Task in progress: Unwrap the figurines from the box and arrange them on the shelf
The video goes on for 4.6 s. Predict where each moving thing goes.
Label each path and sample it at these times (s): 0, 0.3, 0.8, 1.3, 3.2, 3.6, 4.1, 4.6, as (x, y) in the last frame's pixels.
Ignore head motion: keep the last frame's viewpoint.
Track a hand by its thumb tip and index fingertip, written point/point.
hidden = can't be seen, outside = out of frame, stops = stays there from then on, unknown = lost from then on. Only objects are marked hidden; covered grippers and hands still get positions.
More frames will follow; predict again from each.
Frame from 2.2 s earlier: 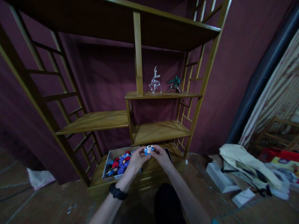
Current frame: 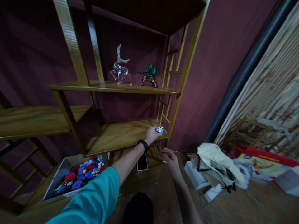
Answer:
blue and white figurine on a round base: (159, 130) (160, 131) (161, 130) (161, 130) (137, 139) stops
left hand: (162, 135)/(160, 131) (162, 135)/(160, 131) (162, 136)/(160, 129) (162, 136)/(161, 129) (44, 181)/(43, 177) (44, 181)/(44, 178) (59, 177)/(61, 174) (77, 185)/(80, 180)
right hand: (164, 154)/(164, 149) (163, 165)/(163, 161) (152, 179)/(152, 176) (151, 185)/(150, 182) unknown

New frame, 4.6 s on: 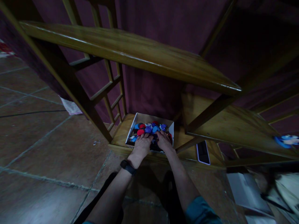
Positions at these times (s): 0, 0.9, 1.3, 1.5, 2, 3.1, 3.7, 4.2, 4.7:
small blue and white figurine: hidden hidden hidden hidden hidden (142, 130) (151, 131) (151, 132) (157, 134)
round blue figurine base: (156, 129) (156, 129) (156, 129) hidden hidden (152, 134) (152, 136) stops
left hand: (151, 144)/(155, 141) (151, 146)/(151, 142) (144, 135)/(145, 133) (150, 134)/(151, 131) (152, 133)/(151, 133) (144, 131)/(141, 129) (153, 133)/(151, 131) (154, 135)/(152, 132) (157, 141)/(153, 134)
right hand: (159, 140)/(155, 134) (161, 141)/(157, 137) (159, 138)/(160, 134) (157, 137)/(158, 134) (155, 134)/(153, 131) (153, 133)/(153, 132) (154, 136)/(153, 131) (154, 135)/(153, 132) (158, 135)/(156, 134)

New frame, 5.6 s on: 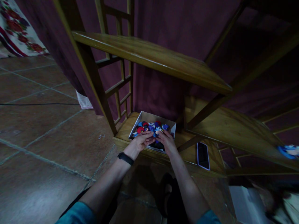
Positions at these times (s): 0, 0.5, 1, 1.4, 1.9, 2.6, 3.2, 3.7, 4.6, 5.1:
left hand: (153, 133)/(151, 133) (153, 134)/(152, 130) (154, 139)/(156, 128) (150, 138)/(156, 129) (153, 137)/(153, 129) (152, 134)/(150, 132) stops

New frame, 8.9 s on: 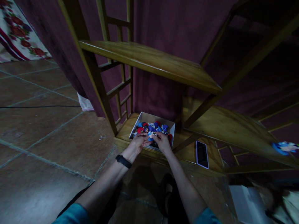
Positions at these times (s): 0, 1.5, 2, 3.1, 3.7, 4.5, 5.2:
round blue figurine base: (150, 139) (151, 135) (152, 133) (153, 132) (152, 134) (151, 134) (149, 135)
left hand: (150, 137)/(148, 134) (150, 134)/(149, 132) (149, 135)/(148, 132) (151, 134)/(148, 132) (150, 132)/(150, 132) (149, 130)/(150, 139) (146, 129)/(148, 140)

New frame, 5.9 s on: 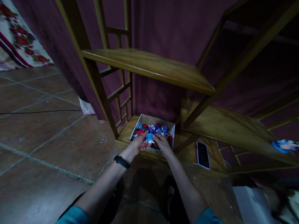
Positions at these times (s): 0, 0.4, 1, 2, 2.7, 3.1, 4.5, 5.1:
small blue and white figurine: (150, 140) (151, 140) (150, 138) (150, 138) (159, 156) (159, 169) (164, 176) (163, 176)
round blue figurine base: (150, 136) (151, 136) (150, 137) (150, 142) (159, 160) (157, 173) (160, 173) (160, 177)
left hand: (147, 132)/(149, 141) (150, 132)/(150, 140) (148, 133)/(149, 141) (149, 133)/(151, 138) (159, 161)/(161, 157) (159, 177)/(161, 168) (153, 185)/(163, 172) (156, 185)/(163, 173)
right hand: (153, 135)/(151, 137) (154, 135)/(151, 137) (154, 135)/(152, 138) (154, 135)/(152, 136) (163, 159)/(161, 155) (161, 174)/(160, 163) (163, 182)/(162, 169) (162, 183)/(162, 171)

